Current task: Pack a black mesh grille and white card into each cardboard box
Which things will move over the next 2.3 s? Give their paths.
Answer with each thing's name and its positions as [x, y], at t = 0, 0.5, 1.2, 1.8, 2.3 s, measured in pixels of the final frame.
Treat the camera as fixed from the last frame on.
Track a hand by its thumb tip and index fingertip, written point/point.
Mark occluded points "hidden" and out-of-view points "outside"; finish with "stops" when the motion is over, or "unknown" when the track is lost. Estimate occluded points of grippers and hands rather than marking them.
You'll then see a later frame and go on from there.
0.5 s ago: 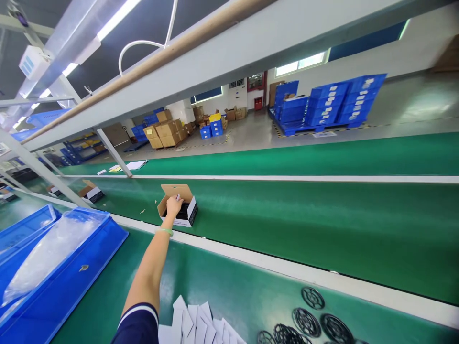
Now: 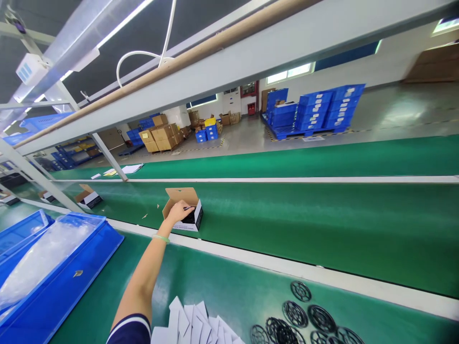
translucent white packet: hidden hidden [205, 216] [224, 217] [224, 217]
left hand: [193, 209]/[192, 211] [178, 244]/[181, 242] [177, 254]/[181, 254] outside/[232, 326] outside

